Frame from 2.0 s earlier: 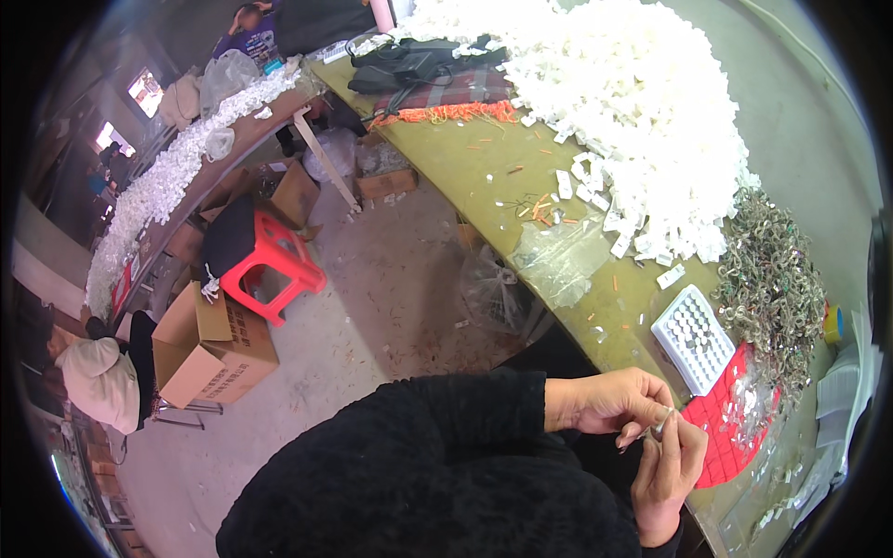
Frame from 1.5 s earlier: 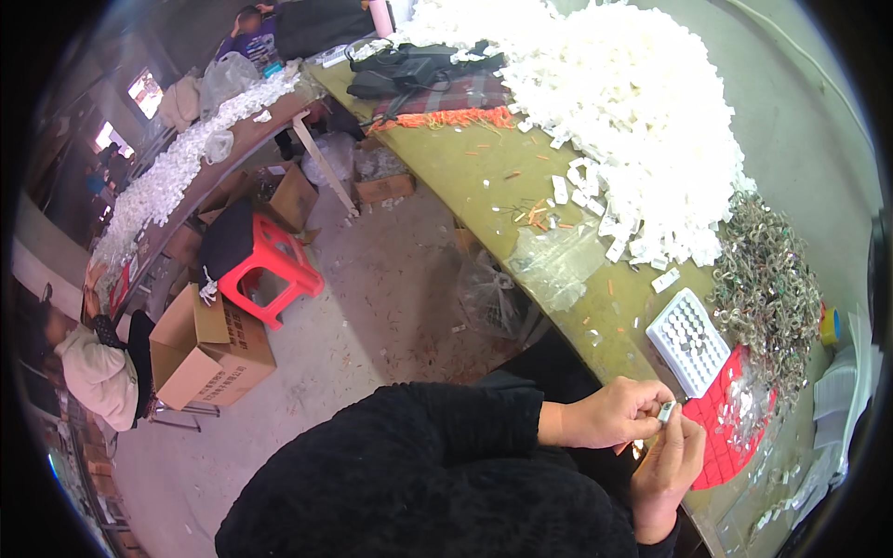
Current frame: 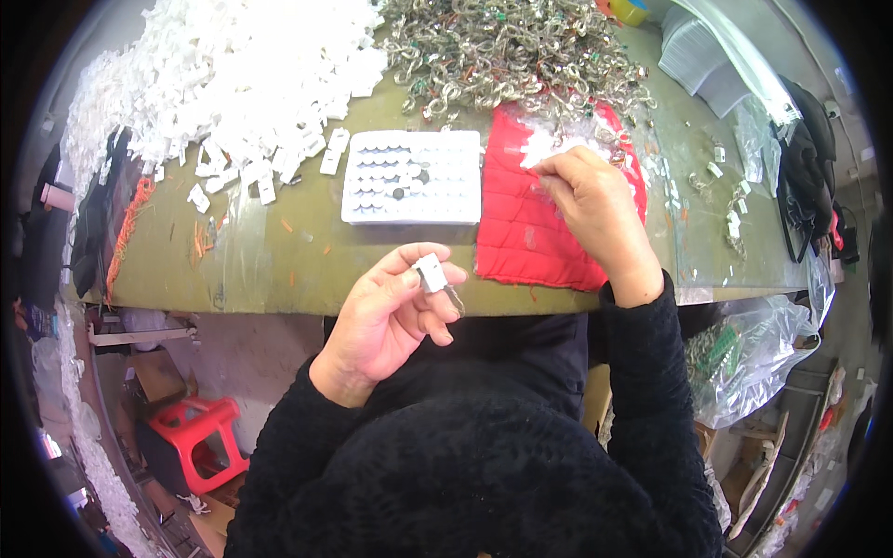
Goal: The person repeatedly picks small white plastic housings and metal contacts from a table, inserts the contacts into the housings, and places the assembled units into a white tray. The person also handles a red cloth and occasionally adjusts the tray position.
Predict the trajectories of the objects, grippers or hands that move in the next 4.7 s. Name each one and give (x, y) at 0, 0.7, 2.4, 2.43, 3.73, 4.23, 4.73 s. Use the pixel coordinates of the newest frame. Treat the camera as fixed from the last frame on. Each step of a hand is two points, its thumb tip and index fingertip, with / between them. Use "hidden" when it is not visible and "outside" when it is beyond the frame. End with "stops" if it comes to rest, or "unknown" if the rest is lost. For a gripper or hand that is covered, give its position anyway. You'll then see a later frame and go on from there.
small white battery housing with wire: (431, 273) (501, 235) (519, 253) (519, 253) (441, 312) hidden hidden
left hand: (407, 268)/(438, 250) (450, 256)/(473, 242) (483, 276)/(501, 275) (483, 278)/(502, 278) (448, 309)/(463, 311) (490, 282)/(492, 263) (481, 289)/(490, 280)
right hand: (546, 182)/(545, 175) (550, 146)/(549, 143) (505, 285)/(506, 282) (504, 289)/(503, 285) (475, 341)/(479, 327) (658, 206)/(666, 187) (651, 140)/(653, 148)

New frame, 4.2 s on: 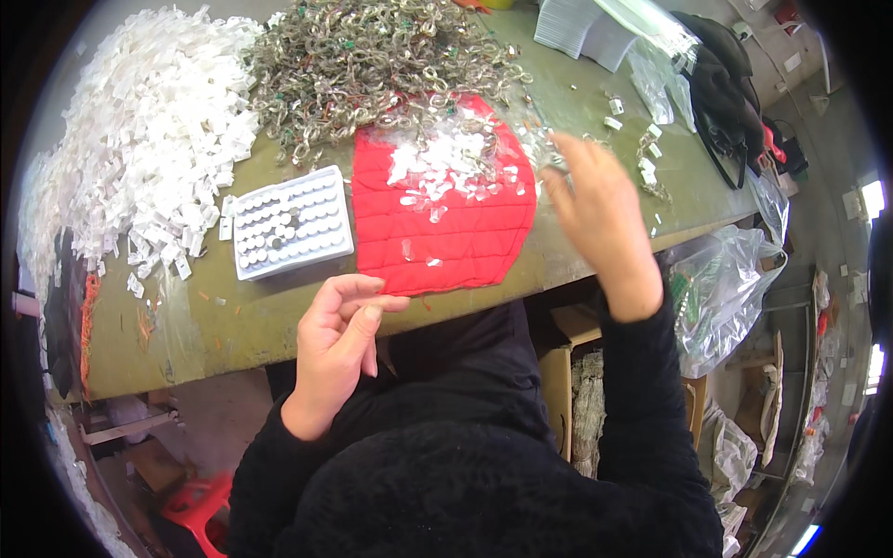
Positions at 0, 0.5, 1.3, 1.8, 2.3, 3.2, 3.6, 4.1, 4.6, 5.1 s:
coiled LED wire with metal contact: hidden (527, 100) (464, 194) (438, 220) (476, 176) (399, 309) (364, 337) (322, 319) (343, 296) (342, 288)
small white hinged battery housing: hidden hidden hidden hidden hidden hidden hidden hidden (218, 227) (294, 298)
left hand: (374, 304)/(377, 284) (375, 311)/(383, 300) (398, 225)/(391, 190) (409, 174)/(407, 161) (395, 160)/(391, 154) (391, 301)/(398, 296) (359, 330)/(364, 335) (299, 296)/(301, 299) (218, 256)/(215, 254) (308, 333)/(306, 279)
right hand: (534, 177)/(537, 155) (518, 114)/(526, 122) (437, 173)/(444, 169) (428, 205)/(424, 190) (471, 147)/(460, 151) (418, 316)/(390, 296) (395, 350)/(369, 348) (336, 316)/(330, 312) (351, 296)/(344, 288) (341, 282)/(345, 281)

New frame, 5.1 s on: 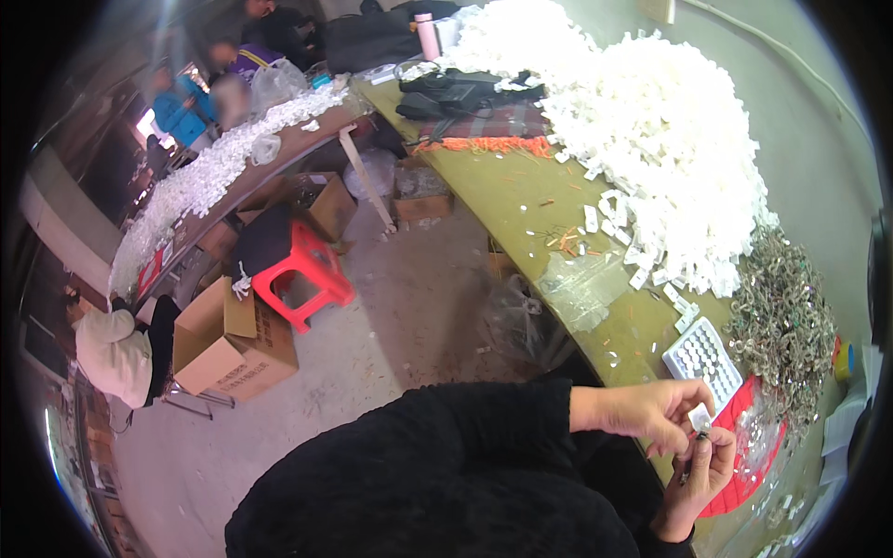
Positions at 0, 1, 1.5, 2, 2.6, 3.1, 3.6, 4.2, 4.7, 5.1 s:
coiled LED wire with metal contact: (700, 438) (696, 465) (686, 455) (675, 446) (683, 442) (676, 448) (672, 448) (657, 434) (667, 413) (656, 418)
small white hinged battery housing: (699, 417) (695, 443) (692, 448) (677, 422) (677, 419) (675, 423) (681, 422) (668, 390) (668, 375) (671, 376)
left hand: (691, 440)/(705, 416) (685, 471)/(696, 447) (682, 475)/(692, 452) (679, 448)/(685, 426) (681, 432)/(686, 419) (679, 433)/(682, 429) (685, 422)/(689, 428) (667, 395)/(679, 398) (668, 378)/(678, 379) (668, 372)/(678, 376)
right hand: (707, 437)/(703, 437) (702, 461)/(699, 469) (700, 465)/(696, 472) (671, 455)/(682, 439) (680, 451)/(688, 450) (678, 449)/(676, 450) (674, 456)/(682, 444) (709, 404)/(715, 398) (702, 384)/(709, 376) (696, 380)/(701, 373)

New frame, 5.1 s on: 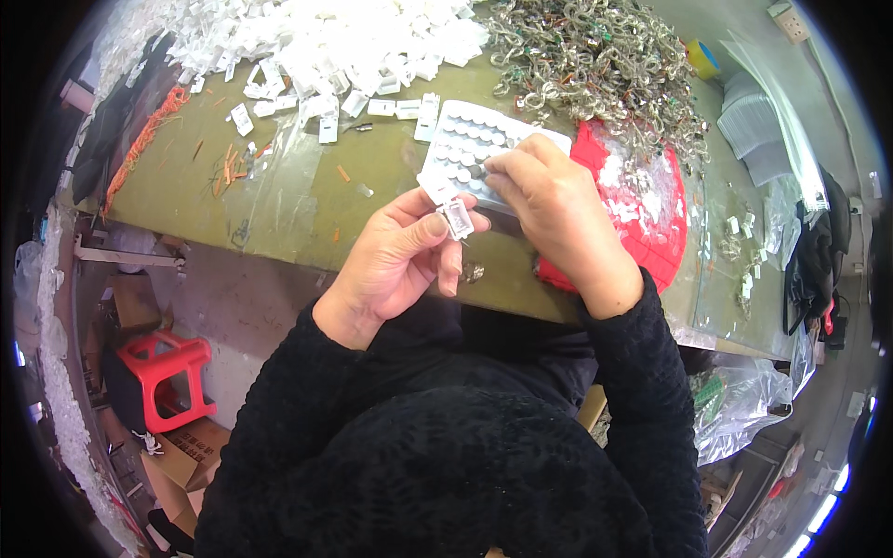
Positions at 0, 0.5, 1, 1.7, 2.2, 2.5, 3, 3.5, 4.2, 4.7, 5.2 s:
coiled LED wire with metal contact: (473, 272) (475, 266) (472, 271) (473, 288) (467, 300) (474, 293) (445, 287) (421, 282) hidden hidden (461, 363)
small white hinged battery housing: (451, 208) (447, 204) (457, 214) (457, 222) (461, 230) (460, 225) hidden hidden hidden (427, 216) (471, 329)
silver button cell batteries: hidden hidden (479, 203) (458, 230) (464, 240) (464, 237) hidden hidden hidden hidden hidden
left hand: (435, 213)/(466, 196) (433, 211)/(463, 191) (436, 210)/(458, 204) (446, 222)/(454, 220) (451, 235)/(477, 230) (445, 228)/(467, 224) (386, 206)/(408, 198) (392, 208)/(417, 202) (402, 194)/(443, 193) (416, 213)/(444, 215) (461, 321)/(466, 319)
right hand: (499, 182)/(499, 170) (487, 179)/(483, 168) (490, 215)/(496, 195) (471, 238)/(480, 227) (509, 199)/(518, 200) (520, 179)/(521, 169) (455, 255)/(468, 242) (445, 240)/(458, 228) (425, 262)/(442, 225) (454, 292)/(466, 243) (503, 328)/(496, 311)

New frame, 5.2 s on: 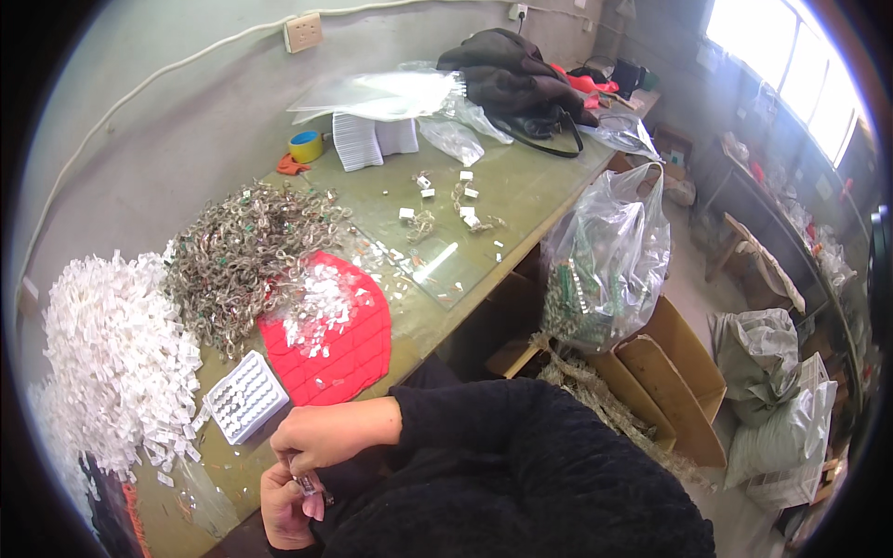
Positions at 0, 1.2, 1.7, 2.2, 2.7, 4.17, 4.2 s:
coiled LED wire with metal contact: (326, 498) hidden (314, 454) (351, 451) (335, 457) (346, 458) (346, 458)
small white hinged battery housing: (301, 481) (282, 443) (291, 440) (324, 422) (313, 437) (321, 443) (322, 442)
silver button cell batteries: hidden hidden (294, 445) (330, 429) hidden hidden hidden
left hand: (292, 482)/(307, 477) (285, 451)/(284, 435) (278, 446)/(292, 429) (310, 427)/(331, 418) (309, 435)/(328, 431) (310, 440)/(326, 424) (308, 440)/(324, 424)
right hand: (302, 469)/(298, 464) (309, 467)/(284, 443) (345, 464)/(320, 460) (326, 405)/(311, 387) (335, 451)/(305, 431) (347, 381)/(347, 374) (345, 383)/(344, 376)

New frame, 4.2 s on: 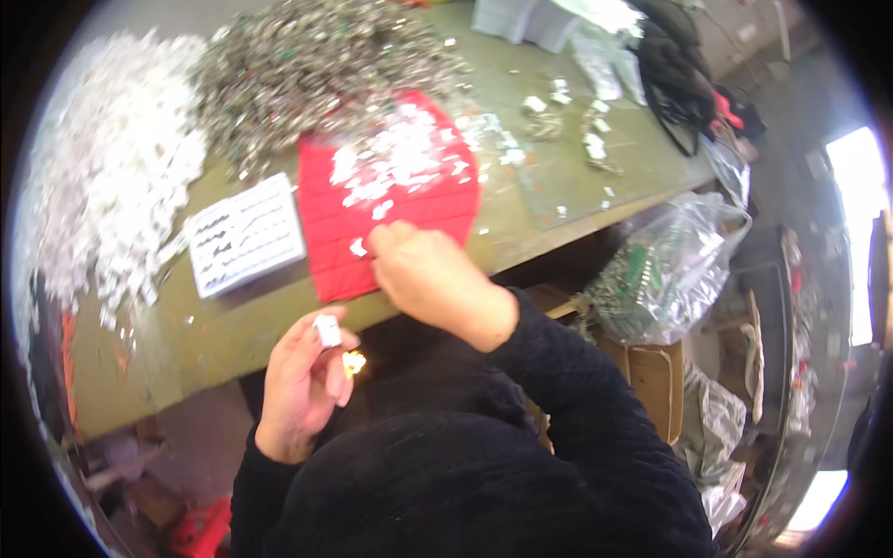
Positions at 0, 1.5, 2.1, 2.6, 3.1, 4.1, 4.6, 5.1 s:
coiled LED wire with metal contact: (353, 363) (349, 376) (356, 384) hidden hidden hidden hidden hidden
small white hinged battery housing: (328, 331) (325, 353) (341, 359) (350, 356) (376, 305) hidden hidden hidden
coiled LED wire with metal contact: hidden hidden hidden hidden hidden (467, 40) (327, 303) (310, 326)
left hand: (312, 323)/(339, 306) (316, 323)/(334, 329) (315, 322)/(337, 323) (327, 339)/(342, 342) (380, 298)/(383, 292) (342, 304)/(338, 288) (339, 320)/(352, 319) (294, 336)/(293, 317)
right hand: (385, 262)/(388, 253) (350, 357)/(337, 337) (362, 368)/(346, 350) (373, 362)/(385, 350) (403, 321)/(396, 293) (497, 68)/(494, 61) (314, 324)/(308, 299) (313, 336)/(310, 312)

